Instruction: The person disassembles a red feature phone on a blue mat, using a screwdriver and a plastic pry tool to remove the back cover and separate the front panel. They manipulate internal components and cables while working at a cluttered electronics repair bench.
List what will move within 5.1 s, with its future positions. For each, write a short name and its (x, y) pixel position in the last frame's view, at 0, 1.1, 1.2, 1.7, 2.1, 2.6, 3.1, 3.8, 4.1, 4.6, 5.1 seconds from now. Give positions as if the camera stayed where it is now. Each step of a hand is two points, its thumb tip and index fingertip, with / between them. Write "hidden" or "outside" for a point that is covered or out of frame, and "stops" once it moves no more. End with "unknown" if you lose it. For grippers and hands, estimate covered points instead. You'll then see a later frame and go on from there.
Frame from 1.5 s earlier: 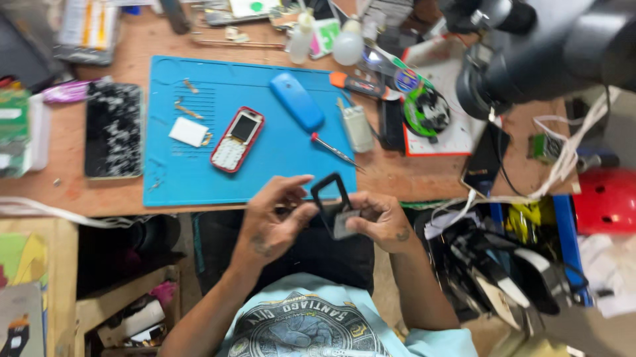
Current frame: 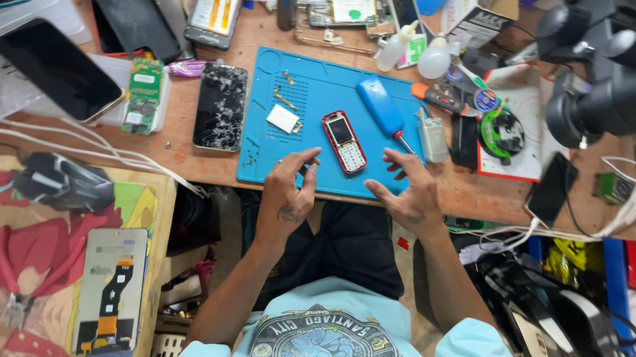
red feature phone: (344, 143) (356, 140) (356, 134) (339, 124) (347, 127) (350, 134) (350, 133) (346, 126) (346, 126) (348, 126) (351, 129)
left hand: (316, 168)/(320, 149) (328, 143)/(313, 118) (334, 136)/(323, 115) (334, 140)/(328, 127) (336, 148)/(325, 132) (337, 158)/(329, 140) (338, 157)/(329, 139) (337, 148)/(325, 135) (335, 148)/(324, 132) (336, 152)/(326, 136) (338, 154)/(328, 139)
right hand: (368, 183)/(388, 151) (337, 170)/(351, 134) (342, 167)/(350, 127) (342, 147)/(345, 128) (337, 162)/(350, 129) (337, 161)/(355, 135) (338, 161)/(356, 136) (348, 157)/(346, 132) (346, 158)/(347, 133) (344, 160)/(342, 125) (346, 162)/(343, 116)

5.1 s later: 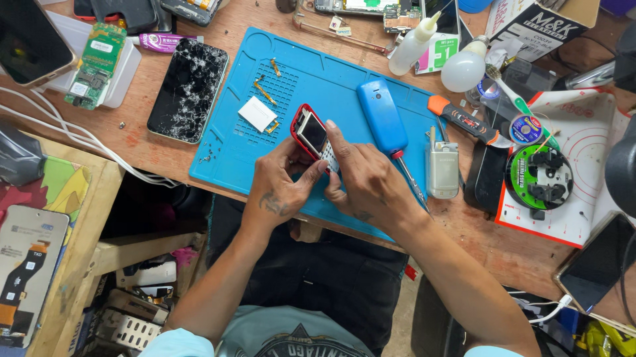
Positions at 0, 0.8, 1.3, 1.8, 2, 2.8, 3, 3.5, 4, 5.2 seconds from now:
red feature phone: (316, 139) (312, 140) (311, 138) (308, 130) (310, 133) (319, 135) (318, 132) (313, 132) (307, 126) (312, 149)
left hand: (327, 164)/(320, 145) (323, 166)/(323, 154) (324, 164)/(321, 150) (309, 146)/(308, 125) (309, 145)/(304, 117) (321, 153)/(306, 114) (328, 162)/(307, 116) (331, 164)/(311, 117) (317, 155)/(305, 124) (326, 172)/(317, 155)
right hand: (336, 175)/(334, 120) (337, 176)/(333, 121) (334, 176)/(333, 119) (342, 172)/(341, 122) (341, 174)/(341, 126) (330, 180)/(340, 125) (335, 176)/(341, 120) (337, 175)/(331, 123) (331, 168)/(345, 120) (328, 178)/(358, 157)

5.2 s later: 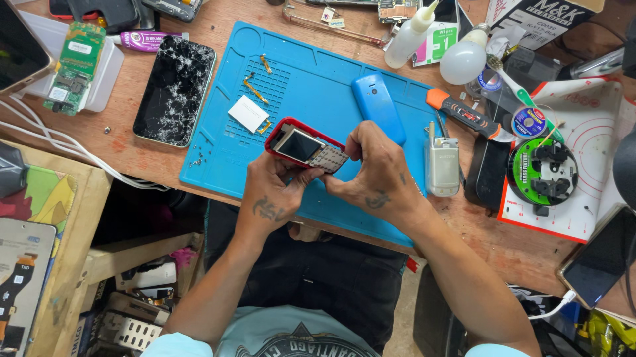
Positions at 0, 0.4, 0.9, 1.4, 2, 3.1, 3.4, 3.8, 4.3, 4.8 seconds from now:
red feature phone: (307, 147) (308, 144) (317, 139) (317, 136) (317, 138) (332, 163) (333, 164) (330, 155) (333, 158) (342, 163)
black and orange pry tool: (469, 116) (469, 116) (469, 116) (469, 116) (469, 116) (469, 116) (469, 116) (469, 116) (470, 113) (502, 93)
left hand: (322, 170)/(312, 153) (316, 166)/(310, 145) (329, 171)/(318, 140) (321, 170)/(318, 140) (316, 165)/(309, 125) (318, 182)/(328, 137) (318, 183)/(331, 141) (315, 175)/(327, 131) (321, 176)/(326, 133) (327, 162)/(339, 143)
right hand: (324, 176)/(355, 154) (325, 176)/(353, 150) (336, 178)/(360, 153) (334, 173)/(354, 147) (328, 182)/(349, 149) (322, 175)/(341, 128) (315, 173)/(342, 131) (377, 118)/(387, 99) (459, 131)/(473, 102) (470, 103)/(475, 93)

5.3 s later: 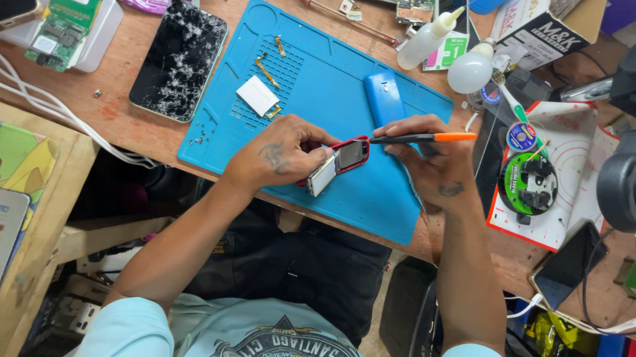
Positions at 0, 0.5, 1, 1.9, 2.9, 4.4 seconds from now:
red feature phone: (336, 164) (337, 168) (336, 170) (331, 171) (329, 173) (319, 142)
black and orange pry tool: (419, 138) (398, 123) (385, 103) (388, 102) (371, 99) (401, 141)
left hand: (327, 152)/(341, 143) (333, 160)/(346, 148) (328, 159)/(340, 150) (323, 175)/(333, 150) (309, 181)/(330, 150) (313, 133)/(316, 118)
right hand: (386, 148)/(395, 133) (374, 142)/(379, 116) (366, 130)/(373, 91) (356, 141)/(365, 121) (347, 133)/(355, 124) (357, 130)/(376, 122)

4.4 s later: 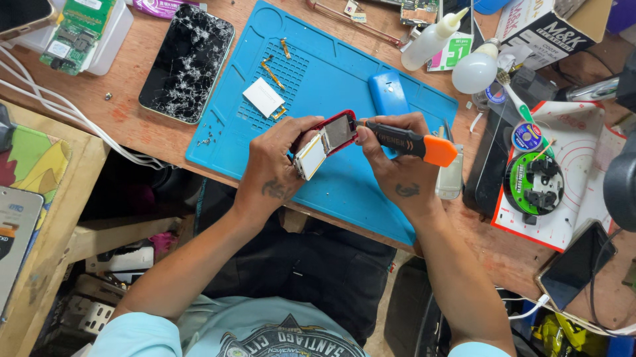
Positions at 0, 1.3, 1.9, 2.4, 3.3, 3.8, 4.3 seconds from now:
red feature phone: (324, 143) (327, 148) (325, 154) (324, 153) (321, 136) (333, 131) (348, 156)
black and orange pry tool: (405, 142) (433, 125) (421, 110) (413, 109) (380, 108) (389, 104) (401, 118)
left hand: (318, 134)/(321, 119) (322, 143)/(326, 124) (318, 144)/(324, 129) (320, 144)/(327, 130) (309, 156)/(319, 97) (309, 154)/(342, 91) (350, 121)/(355, 146)
right hand: (361, 131)/(381, 123) (377, 123)/(392, 119) (389, 123)/(387, 117) (390, 121)/(386, 119) (351, 128)/(344, 120) (361, 126)/(360, 107) (373, 140)/(373, 130)

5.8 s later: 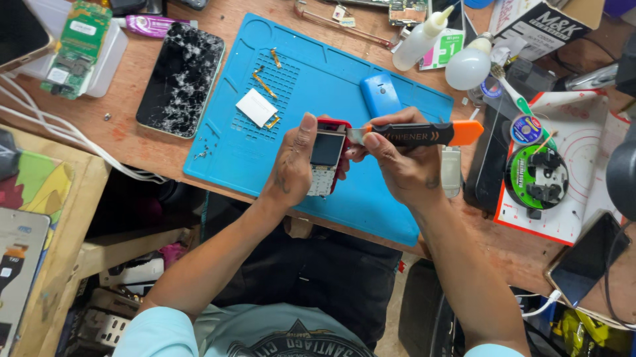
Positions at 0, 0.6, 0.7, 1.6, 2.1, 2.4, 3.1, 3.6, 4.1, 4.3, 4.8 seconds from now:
red feature phone: (327, 158) (327, 164) (327, 164) (326, 167) (321, 145) (324, 146) (324, 142) (319, 149) (320, 151) (325, 147) (331, 145)
left hand: (303, 119)/(349, 141) (311, 120)/(346, 158) (309, 119)/(345, 160) (318, 114)/(345, 170) (306, 111)/(334, 124) (311, 111)/(331, 124) (347, 154)/(324, 88) (347, 159)/(325, 127) (347, 162)/(329, 132) (356, 152)/(332, 125) (362, 147)/(333, 120)
right hand: (372, 137)/(377, 126) (379, 143)/(365, 130) (381, 142)/(365, 130) (377, 149)/(369, 137) (369, 133)/(375, 115) (372, 130)/(377, 119) (353, 135)/(361, 121) (355, 143)/(356, 128) (356, 144)/(355, 129) (357, 134)/(362, 121) (364, 131)/(373, 121)

